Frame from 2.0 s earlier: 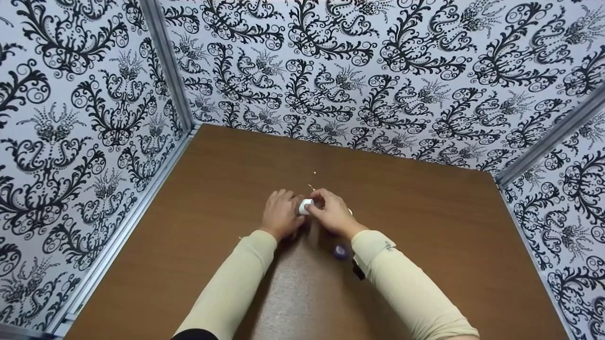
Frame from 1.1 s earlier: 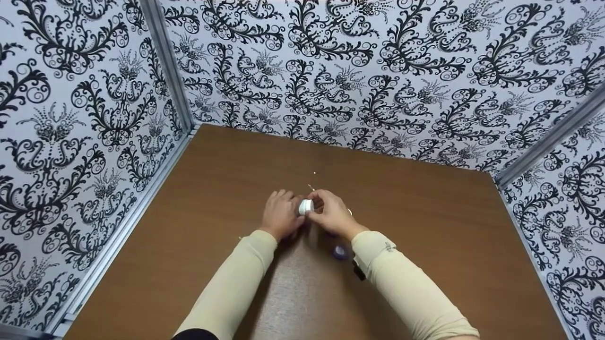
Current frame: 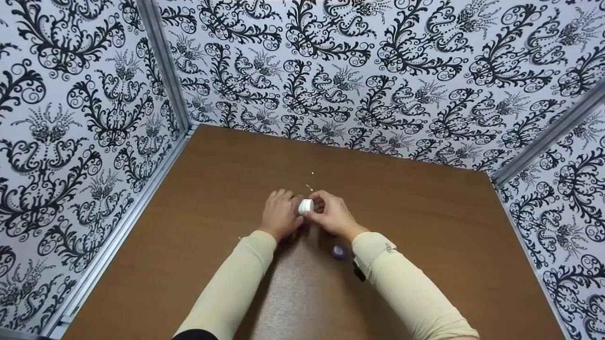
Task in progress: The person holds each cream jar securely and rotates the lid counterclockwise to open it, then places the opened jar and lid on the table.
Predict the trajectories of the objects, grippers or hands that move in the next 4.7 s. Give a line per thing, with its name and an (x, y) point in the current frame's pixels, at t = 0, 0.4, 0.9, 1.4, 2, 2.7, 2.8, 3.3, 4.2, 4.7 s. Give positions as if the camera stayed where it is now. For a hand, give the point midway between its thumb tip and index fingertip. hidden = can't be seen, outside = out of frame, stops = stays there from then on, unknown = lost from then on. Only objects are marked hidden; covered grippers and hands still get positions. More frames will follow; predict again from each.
white cream jar: (302, 208) (300, 207) (300, 206) (300, 207) (300, 206) (298, 203) (297, 203) (293, 202) stops
left hand: (303, 210) (302, 208) (302, 208) (302, 208) (302, 209) (299, 208) (298, 208) (293, 207) stops

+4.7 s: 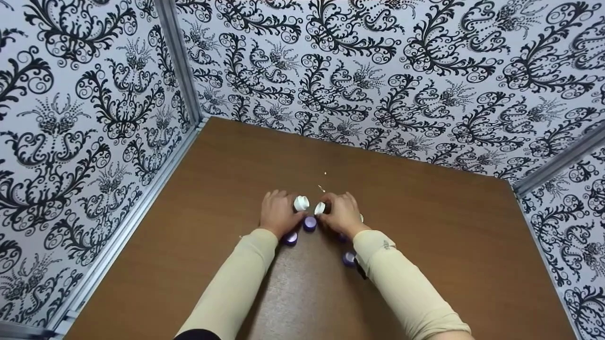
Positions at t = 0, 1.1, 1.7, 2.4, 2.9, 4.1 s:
left hand: (302, 210) (304, 210) (305, 208) (304, 209) (297, 211) (306, 228)

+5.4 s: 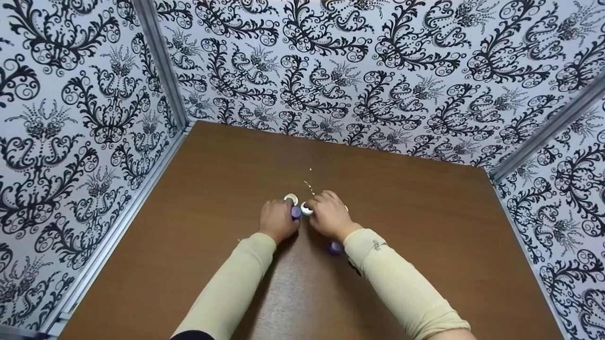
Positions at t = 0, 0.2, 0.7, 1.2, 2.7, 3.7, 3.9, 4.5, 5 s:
right hand: (312, 213) (310, 213) (299, 213) (301, 215) stops

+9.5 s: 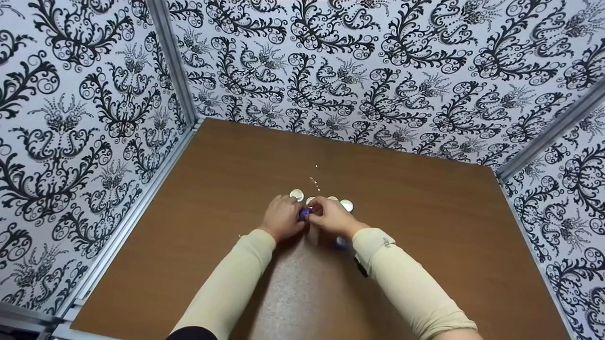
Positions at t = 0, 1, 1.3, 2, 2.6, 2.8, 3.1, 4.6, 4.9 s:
right hand: (310, 215) (311, 218) (312, 218) (314, 222) (313, 225) stops

